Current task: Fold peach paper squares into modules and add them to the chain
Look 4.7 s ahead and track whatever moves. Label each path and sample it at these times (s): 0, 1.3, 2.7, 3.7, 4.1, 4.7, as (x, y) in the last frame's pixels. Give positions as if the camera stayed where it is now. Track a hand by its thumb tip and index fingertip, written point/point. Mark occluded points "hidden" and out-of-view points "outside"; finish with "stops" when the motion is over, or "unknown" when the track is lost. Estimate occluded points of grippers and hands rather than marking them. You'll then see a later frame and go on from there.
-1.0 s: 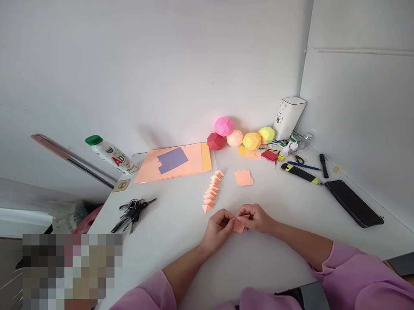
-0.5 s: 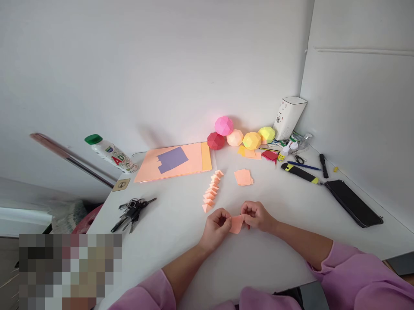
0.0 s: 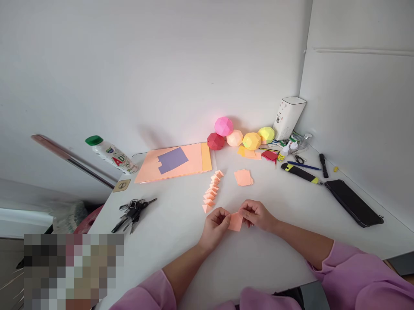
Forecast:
left hand: (231, 215)/(228, 221) (234, 217)/(233, 210) (233, 215)/(225, 217) (236, 221)/(236, 211) (235, 220)/(237, 212) (233, 220)/(236, 207)
right hand: (240, 211)/(243, 216) (240, 210)/(236, 207) (238, 219)/(246, 218) (239, 219)/(245, 221) stops

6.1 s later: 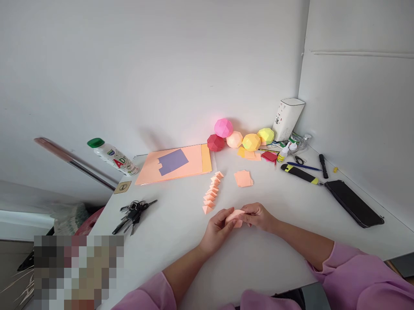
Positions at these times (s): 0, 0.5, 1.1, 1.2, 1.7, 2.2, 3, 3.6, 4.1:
left hand: (234, 220)/(236, 210) (234, 219)/(238, 221) (235, 220)/(237, 225) (234, 219)/(237, 225) (235, 220)/(236, 226) (235, 221)/(236, 226) (236, 221)/(239, 225) (234, 217)/(236, 223) (233, 217)/(236, 224)
right hand: (239, 217)/(242, 223) (240, 214)/(239, 211) (240, 215)/(241, 215) (240, 214)/(242, 215) (241, 214)/(243, 214) (241, 214)/(244, 214) (240, 217)/(240, 219) (239, 218)/(235, 220) (239, 218)/(236, 220)

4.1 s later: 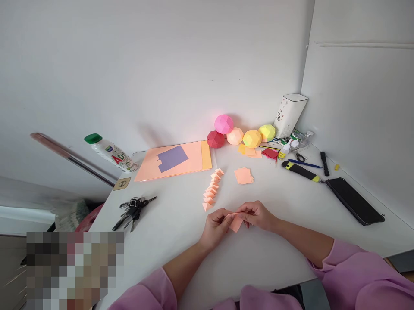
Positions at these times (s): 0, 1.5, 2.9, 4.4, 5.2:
left hand: (234, 214)/(236, 221) (230, 212)/(230, 218) (236, 219)/(234, 224) (236, 220)/(236, 209) (237, 222)/(240, 210)
right hand: (239, 216)/(236, 217) (238, 217)/(237, 218) (242, 221)/(244, 221) (239, 213)/(240, 217) (239, 216)/(236, 218)

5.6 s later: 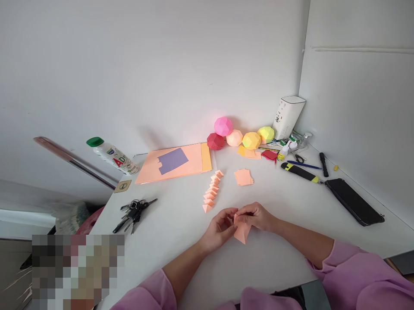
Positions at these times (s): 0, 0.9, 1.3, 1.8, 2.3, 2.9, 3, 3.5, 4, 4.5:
peach paper square: (242, 228) (241, 228) (234, 221) (235, 217) (236, 216) (236, 218) stops
left hand: (238, 226)/(239, 212) (240, 225)/(240, 213) (234, 216)/(230, 211) (234, 220)/(236, 207) (235, 218)/(239, 216) (236, 218)/(241, 219) (235, 218)/(241, 221) (235, 218)/(239, 224) stops
right hand: (238, 218)/(235, 219) (238, 218)/(238, 222) (238, 220)/(247, 223) (239, 217)/(246, 221) (239, 215)/(243, 214) (240, 213)/(241, 215) stops

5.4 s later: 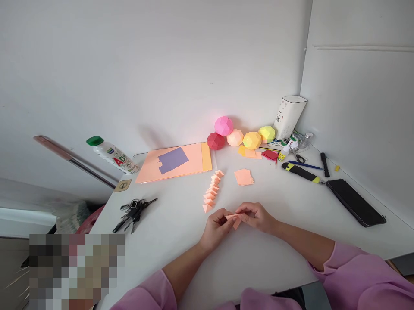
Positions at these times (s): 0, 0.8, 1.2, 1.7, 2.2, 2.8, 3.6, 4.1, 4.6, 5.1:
left hand: (236, 217)/(234, 223) (232, 214)/(230, 220) (229, 212)/(228, 218) (228, 212)/(228, 216) (224, 209)/(224, 214) (234, 216)/(231, 221) (234, 217)/(233, 223) (232, 218)/(229, 223) (230, 213)/(228, 220) (230, 210)/(231, 211)
right hand: (239, 216)/(236, 217) (239, 217)/(235, 218) (239, 215)/(234, 216) (239, 215)/(234, 216) (239, 215)/(234, 215) (238, 219)/(234, 219) (239, 219)/(238, 220) (243, 220)/(245, 221) (240, 216)/(239, 218) (241, 211)/(238, 215)

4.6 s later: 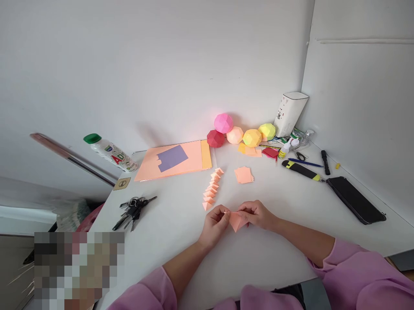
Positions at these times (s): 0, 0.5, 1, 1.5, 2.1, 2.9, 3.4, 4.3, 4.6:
left hand: (230, 211)/(228, 218) (230, 208)/(231, 208) (230, 211)/(230, 202) (231, 212)/(231, 209) (235, 216)/(235, 210) (234, 215)/(235, 214) (234, 215)/(233, 211) (234, 215)/(237, 217) (233, 216)/(238, 216)

